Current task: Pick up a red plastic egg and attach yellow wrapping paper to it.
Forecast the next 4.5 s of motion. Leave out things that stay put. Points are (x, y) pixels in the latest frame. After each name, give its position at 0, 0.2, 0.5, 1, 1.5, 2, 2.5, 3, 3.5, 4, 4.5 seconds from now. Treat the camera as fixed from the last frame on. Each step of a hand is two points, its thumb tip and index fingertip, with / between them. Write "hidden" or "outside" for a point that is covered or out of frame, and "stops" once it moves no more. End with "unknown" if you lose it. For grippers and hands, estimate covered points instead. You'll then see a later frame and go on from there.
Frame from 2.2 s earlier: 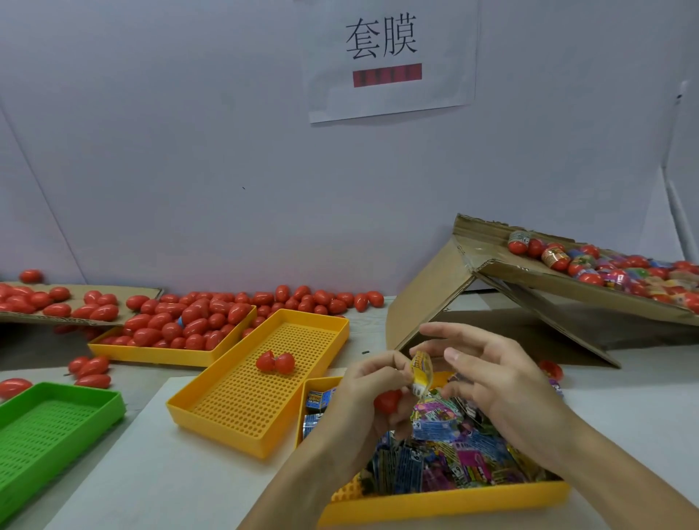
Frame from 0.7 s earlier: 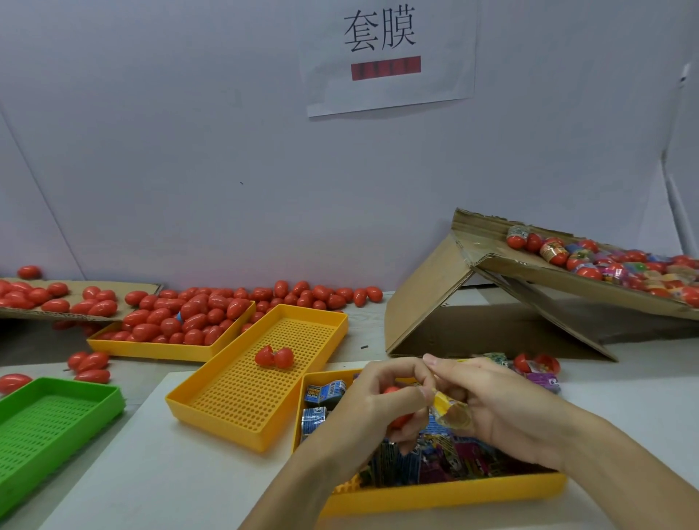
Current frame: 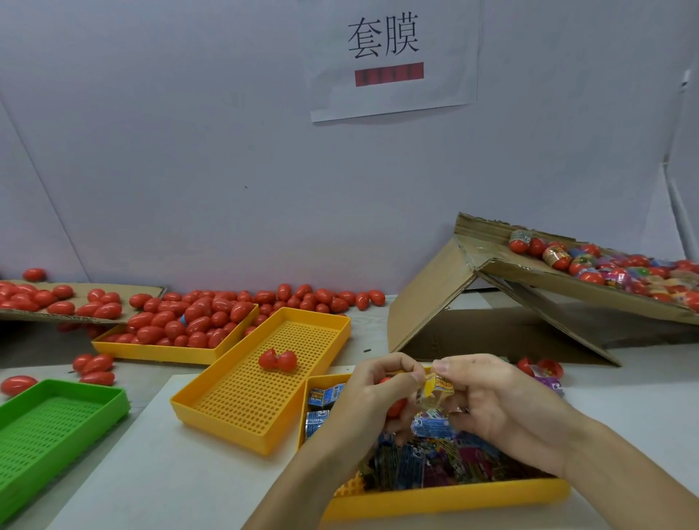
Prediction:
red plastic egg: (395, 402) (390, 382) (386, 380) (381, 378) (379, 377) (406, 363) (411, 361) (413, 364) (418, 371) (418, 374) (418, 365)
yellow wrapper sleeve: (436, 388) (435, 370) (434, 371) (427, 372) (425, 372) (440, 349) (431, 352) stops
left hand: (428, 378)/(428, 393) (442, 375)/(431, 372) (431, 369)/(426, 366) (417, 364)/(417, 373) (418, 360)/(412, 364) (425, 371)/(417, 351) (430, 368)/(415, 347) (434, 376)/(410, 347) (441, 386)/(416, 353) (442, 387)/(417, 360) (432, 366)/(424, 351)
right hand: (429, 368)/(406, 390) (430, 357)/(421, 375) (437, 353)/(417, 371) (433, 350)/(417, 367) (435, 360)/(417, 367) (450, 339)/(441, 344) (444, 348)/(430, 348) (428, 363)/(436, 345) (434, 360)/(442, 339) (431, 360)/(439, 342) (431, 363)/(436, 342)

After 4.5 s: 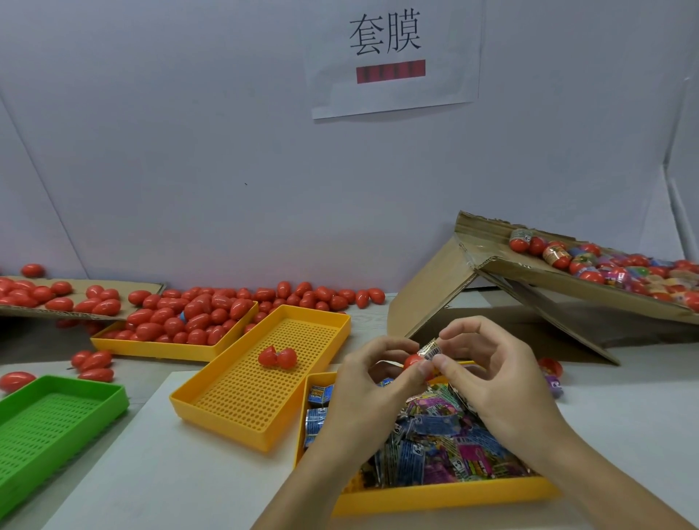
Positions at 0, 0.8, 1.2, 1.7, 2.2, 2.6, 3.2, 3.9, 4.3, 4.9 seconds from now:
yellow wrapper sleeve: (430, 355) (428, 362) (424, 364) (424, 362) (417, 363) (417, 369) (415, 372) (418, 357) (429, 372) (420, 352)
left hand: (433, 364)/(424, 349) (430, 362)/(423, 362) (431, 363)/(443, 375) (424, 352)/(442, 361) (429, 358)/(444, 364) (436, 361)/(454, 392) (432, 356)/(449, 389) (409, 351)/(436, 364) (424, 355)/(443, 370) (410, 345)/(436, 372)
right hand: (431, 361)/(437, 340) (406, 391)/(417, 341) (407, 394)/(415, 337) (411, 390)/(418, 327) (409, 393)/(414, 331) (420, 388)/(411, 331) (416, 397)/(413, 332) (407, 388)/(419, 314) (408, 394)/(409, 328) (413, 387)/(411, 335)

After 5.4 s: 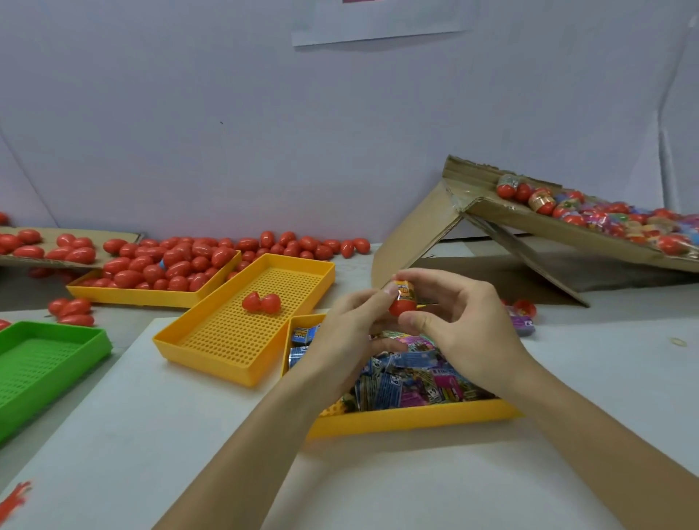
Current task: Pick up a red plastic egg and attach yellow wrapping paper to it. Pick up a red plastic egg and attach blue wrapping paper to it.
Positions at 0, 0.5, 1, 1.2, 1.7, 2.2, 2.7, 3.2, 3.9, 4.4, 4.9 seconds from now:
red plastic egg: (402, 299) (391, 288) (498, 223) (540, 197) stops
yellow wrapper sleeve: (402, 293) (392, 285) (497, 223) (540, 197) stops
red plastic egg: (347, 249) (347, 249) (347, 249) (347, 249) (347, 249) (357, 253) (368, 256) (373, 303) (376, 310) (367, 304) (363, 301)
blue wrapper sleeve: hidden hidden hidden hidden hidden hidden hidden hidden (416, 303) (407, 295) (413, 285)
left hand: (394, 284)/(411, 300) (390, 276)/(396, 284) (481, 146)/(453, 166) (448, 170)/(445, 180) (340, 250)/(339, 242) (348, 245)/(350, 242) (363, 235)/(372, 260) (385, 278)/(384, 314) (417, 307)/(414, 313) (413, 294)/(406, 313) (408, 287)/(404, 303)
right hand: (400, 315)/(396, 271) (399, 301)/(398, 260) (409, 291)/(401, 271) (410, 291)/(397, 273) (390, 324)/(376, 325) (404, 320)/(387, 322) (400, 342)/(389, 347) (394, 354)/(389, 360) (427, 282)/(420, 286) (414, 290)/(411, 295) (421, 285)/(416, 290)

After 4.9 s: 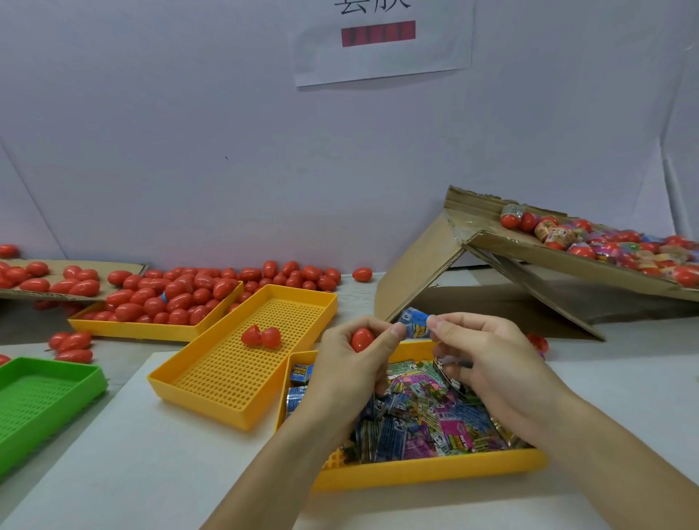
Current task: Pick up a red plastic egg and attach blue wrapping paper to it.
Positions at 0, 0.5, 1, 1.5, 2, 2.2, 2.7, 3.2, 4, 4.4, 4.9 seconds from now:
blue wrapper sleeve: (414, 323) (411, 328) (404, 332) (406, 335) (402, 335) (407, 341) (401, 341) (408, 343) (418, 333) (402, 340) (404, 342)
left hand: (409, 325)/(406, 343) (404, 343)/(403, 355) (399, 336)/(401, 341) (402, 327)/(408, 332) (394, 322)/(399, 328) (408, 341)/(409, 333) (400, 327)/(403, 329) (410, 334)/(415, 336) (402, 329)/(401, 323) (399, 331)/(406, 329) (404, 331)/(412, 327)
right hand: (423, 322)/(418, 328) (432, 324)/(412, 320) (409, 340)/(411, 300) (409, 337)/(413, 302) (413, 342)/(403, 331) (418, 336)/(404, 322) (410, 334)/(403, 337) (417, 337)/(402, 335) (429, 326)/(429, 313) (408, 337)/(410, 309) (413, 345)/(399, 344)

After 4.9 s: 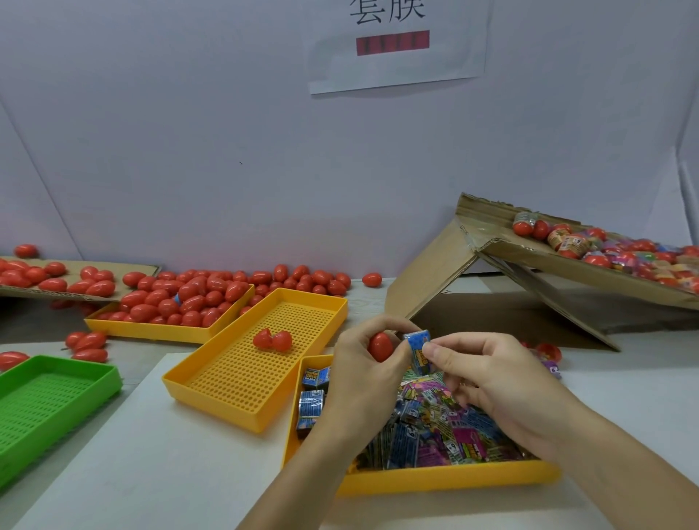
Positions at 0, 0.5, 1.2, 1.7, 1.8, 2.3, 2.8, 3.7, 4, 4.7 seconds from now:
red plastic egg: (381, 346) (402, 341) (415, 337) (416, 337) (416, 336) (419, 337) (421, 338) (419, 334) stops
blue wrapper sleeve: (418, 349) (461, 322) (438, 327) (433, 330) (430, 326) (435, 333) (437, 332) (430, 328) stops
left hand: (417, 337)/(426, 334) (415, 345)/(410, 332) (427, 345)/(418, 322) (426, 339)/(411, 317) (429, 341)/(412, 318) (434, 348)/(420, 326) (438, 354)/(421, 328) (415, 329)/(420, 318) (419, 334)/(420, 321) (425, 335)/(422, 315)
right hand: (428, 352)/(412, 351) (469, 312)/(464, 318) (447, 321)/(441, 324) (438, 334)/(444, 317) (438, 334)/(448, 312) (442, 337)/(441, 303) (445, 336)/(444, 302) (427, 347)/(431, 310) (424, 341)/(427, 320) (428, 341)/(427, 314)

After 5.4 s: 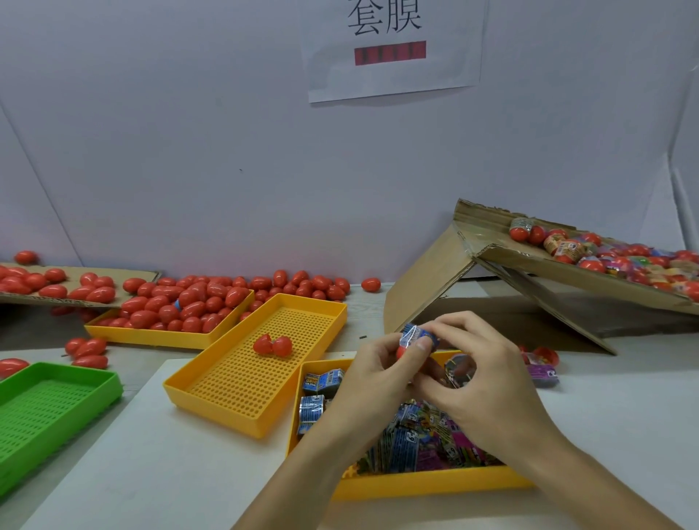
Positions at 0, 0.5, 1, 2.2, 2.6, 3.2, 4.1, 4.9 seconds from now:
red plastic egg: (412, 349) (420, 349) (424, 351) (421, 349) (425, 343) (421, 340) (427, 340) (419, 346)
left hand: (429, 340)/(441, 343) (428, 334)/(445, 338) (412, 325)/(443, 342) (412, 329)/(440, 336) (410, 330)/(436, 363) (430, 341)/(438, 337) (408, 339)/(410, 338) (430, 339)/(438, 348)
right hand: (408, 372)/(409, 331) (412, 370)/(411, 326) (412, 368)/(414, 328) (411, 370)/(411, 326) (417, 361)/(419, 315) (415, 365)/(417, 319) (419, 362)/(425, 320) (415, 368)/(411, 329)

